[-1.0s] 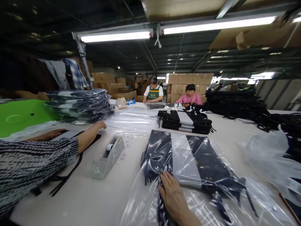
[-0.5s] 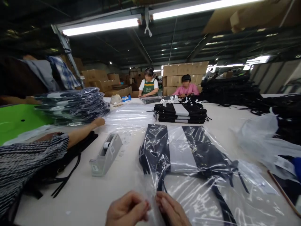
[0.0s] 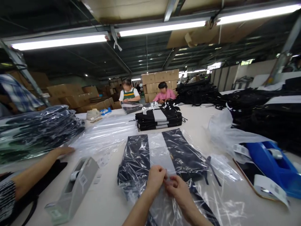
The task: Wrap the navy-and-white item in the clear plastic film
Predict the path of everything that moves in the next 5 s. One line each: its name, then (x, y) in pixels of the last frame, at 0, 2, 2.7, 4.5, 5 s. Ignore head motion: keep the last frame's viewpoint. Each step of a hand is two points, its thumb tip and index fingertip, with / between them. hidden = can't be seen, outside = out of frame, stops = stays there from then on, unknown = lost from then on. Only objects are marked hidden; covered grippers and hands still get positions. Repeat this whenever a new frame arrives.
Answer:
clear plastic film around navy-and-white handbag: (167, 179) (159, 173) (163, 175) hidden hidden
left hand: (164, 170)/(166, 175) (166, 188)/(169, 177) (173, 190)/(173, 176) unknown
right hand: (165, 184)/(167, 180) outside (168, 173)/(168, 175) unknown

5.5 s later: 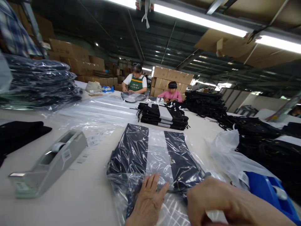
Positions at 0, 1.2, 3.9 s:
left hand: (160, 195)/(167, 183) (162, 195)/(167, 183) (162, 200)/(161, 183)

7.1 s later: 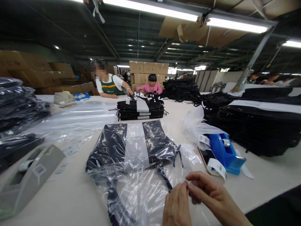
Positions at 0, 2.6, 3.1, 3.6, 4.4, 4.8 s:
right hand: (190, 182)/(186, 181) (241, 148)/(242, 154) (242, 156)/(246, 159) (237, 171)/(240, 175) (151, 189)/(152, 195) (152, 190)/(158, 196)

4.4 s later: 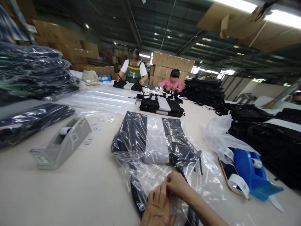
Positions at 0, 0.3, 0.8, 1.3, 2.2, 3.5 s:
clear plastic film around navy-and-white handbag: (158, 164) (157, 166) (158, 167) (163, 170) (158, 161) (156, 164)
left hand: (174, 216)/(168, 190) (175, 214)/(168, 191) (167, 212)/(169, 195) (165, 212)/(167, 194) (169, 170)/(167, 177) (152, 165)/(154, 170)
right hand: (166, 184)/(167, 189) (168, 185)/(175, 193) (238, 208)/(240, 211) (245, 212)/(236, 205) (179, 167)/(176, 161) (163, 162)/(165, 164)

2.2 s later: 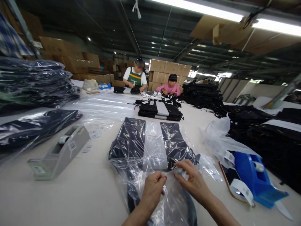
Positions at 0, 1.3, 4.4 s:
left hand: (166, 177)/(165, 184) (151, 172)/(152, 177) unknown
right hand: (177, 174)/(174, 167) (162, 169)/(163, 171) (277, 224)/outside

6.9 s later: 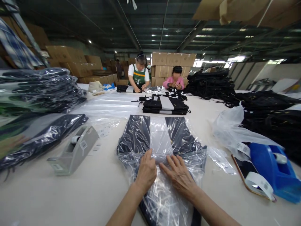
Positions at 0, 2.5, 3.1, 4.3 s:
left hand: (152, 165)/(154, 163) (169, 193)/(166, 180) (174, 194)/(168, 176) (167, 192)/(167, 179)
right hand: (168, 171)/(160, 164) (197, 192)/(196, 196) (156, 168)/(160, 174) (157, 169)/(159, 171)

